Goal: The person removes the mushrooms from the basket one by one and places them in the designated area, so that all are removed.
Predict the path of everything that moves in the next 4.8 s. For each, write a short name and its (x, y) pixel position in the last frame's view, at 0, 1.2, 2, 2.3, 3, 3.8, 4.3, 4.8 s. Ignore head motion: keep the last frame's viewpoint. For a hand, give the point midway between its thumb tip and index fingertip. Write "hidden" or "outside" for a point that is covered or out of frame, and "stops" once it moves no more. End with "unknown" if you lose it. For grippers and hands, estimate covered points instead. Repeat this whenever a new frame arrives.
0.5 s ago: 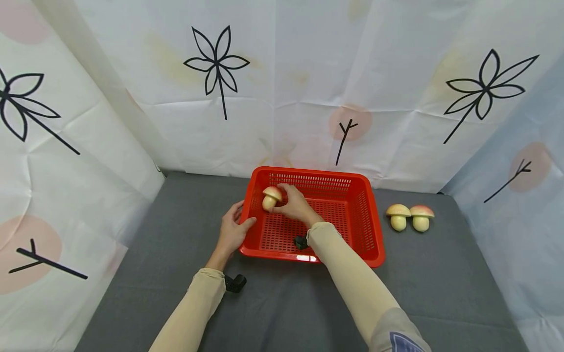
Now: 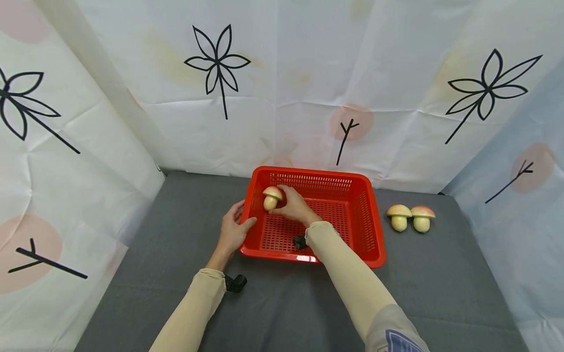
cream toy mushroom with pinkish cap: (272, 198) (272, 201) (272, 203) (273, 203) (285, 193) (312, 197) (340, 199) (364, 201)
right hand: (272, 199) (270, 200) (269, 204) (270, 204) (282, 196) (310, 199) (338, 202) (363, 203)

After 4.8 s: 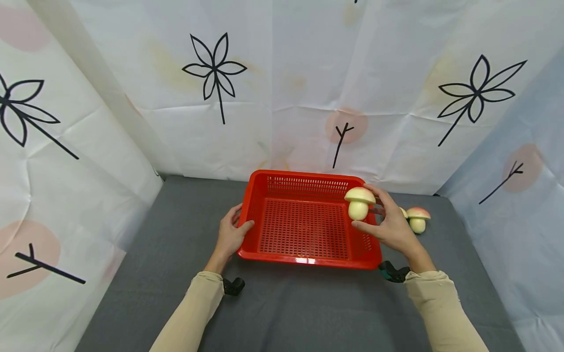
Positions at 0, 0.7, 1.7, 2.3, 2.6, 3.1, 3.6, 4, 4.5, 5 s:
cream toy mushroom with pinkish cap: (360, 202) (389, 208) (424, 228) (438, 239) (441, 241) (442, 236) (442, 232) (443, 227) (441, 222) (441, 221)
right hand: (358, 205) (389, 212) (424, 230) (441, 241) (445, 242) (444, 239) (444, 232) (445, 229) (446, 226) (445, 225)

